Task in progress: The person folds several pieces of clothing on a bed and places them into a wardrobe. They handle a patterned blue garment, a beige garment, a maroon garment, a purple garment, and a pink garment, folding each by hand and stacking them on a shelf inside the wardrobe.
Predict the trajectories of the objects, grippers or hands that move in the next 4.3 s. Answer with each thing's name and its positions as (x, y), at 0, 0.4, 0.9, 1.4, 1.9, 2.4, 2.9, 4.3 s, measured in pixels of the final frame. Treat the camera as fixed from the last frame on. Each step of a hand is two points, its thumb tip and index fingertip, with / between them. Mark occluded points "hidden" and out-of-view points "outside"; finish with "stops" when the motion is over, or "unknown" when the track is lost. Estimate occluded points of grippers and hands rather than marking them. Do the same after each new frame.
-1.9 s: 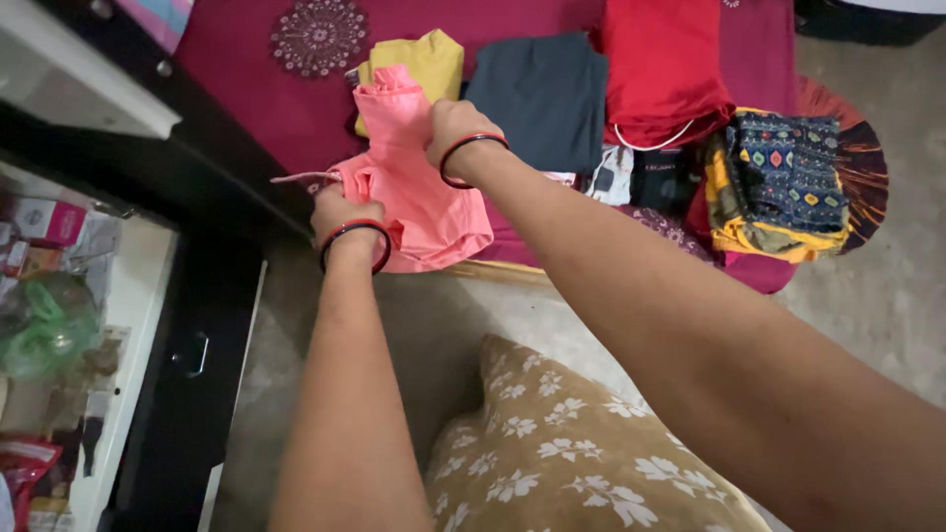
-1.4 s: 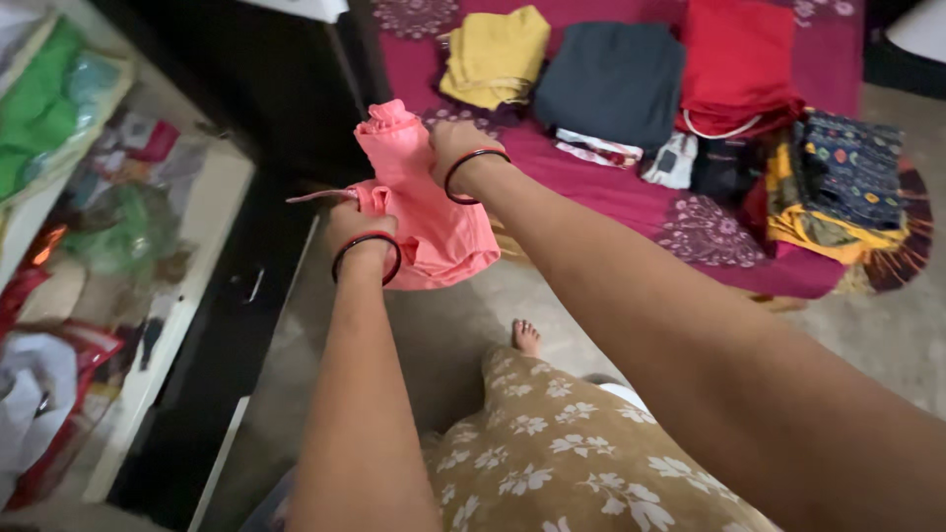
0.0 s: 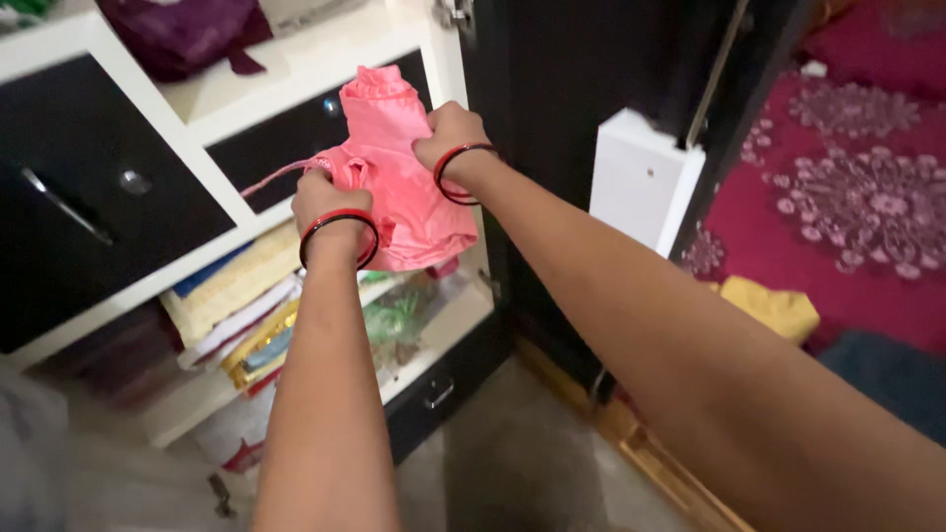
pink garment: (396, 177) (337, 94) (235, 5) outside outside outside outside (210, 22)
left hand: (357, 197)/(339, 186) (312, 128)/(276, 107) (230, 63)/(180, 47) outside outside outside outside (203, 25)/(200, 32)
right hand: (418, 143)/(428, 137) (362, 51)/(363, 40) outside outside outside outside outside (214, 19)/(222, 19)

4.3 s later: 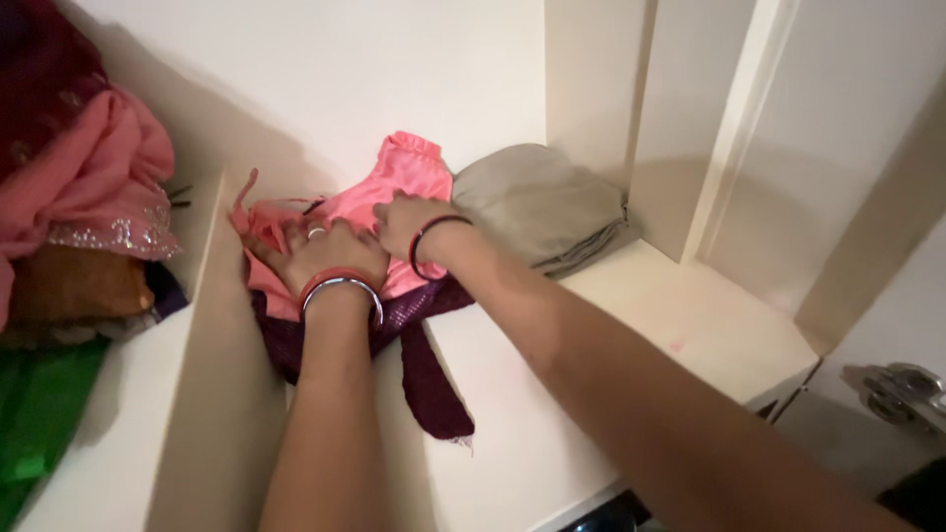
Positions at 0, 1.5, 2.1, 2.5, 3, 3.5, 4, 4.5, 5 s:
pink garment: (362, 219) (359, 211) (354, 206) (348, 206) (313, 245) stops
left hand: (353, 241)/(345, 242) (358, 245)/(342, 245) (364, 243)/(347, 244) (381, 274)/(361, 260) (393, 321)/(356, 265) (434, 444)/(394, 355) outside/(441, 463) outside outside
right hand: (371, 231)/(382, 222) (382, 236)/(390, 231) (384, 238)/(391, 220) (395, 269)/(391, 226) (398, 321)/(381, 267) (446, 412)/(432, 330) (516, 517)/(516, 433) outside/(550, 526) outside

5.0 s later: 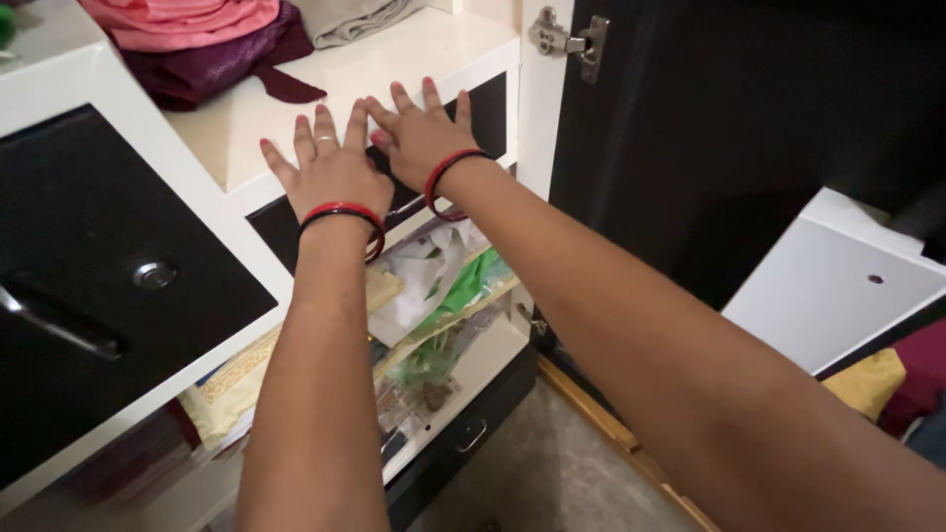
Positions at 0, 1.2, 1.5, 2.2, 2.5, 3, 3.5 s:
left hand: (372, 163)/(357, 105) (387, 143)/(371, 98) (427, 205)/(414, 161) (529, 304)/(523, 275) (612, 326)/(606, 309) (823, 425)/(798, 409) outside
right hand: (380, 138)/(369, 100) (390, 146)/(381, 97) (433, 207)/(422, 164) (564, 291)/(556, 263) (656, 352)/(633, 305) (846, 451)/(806, 416) outside

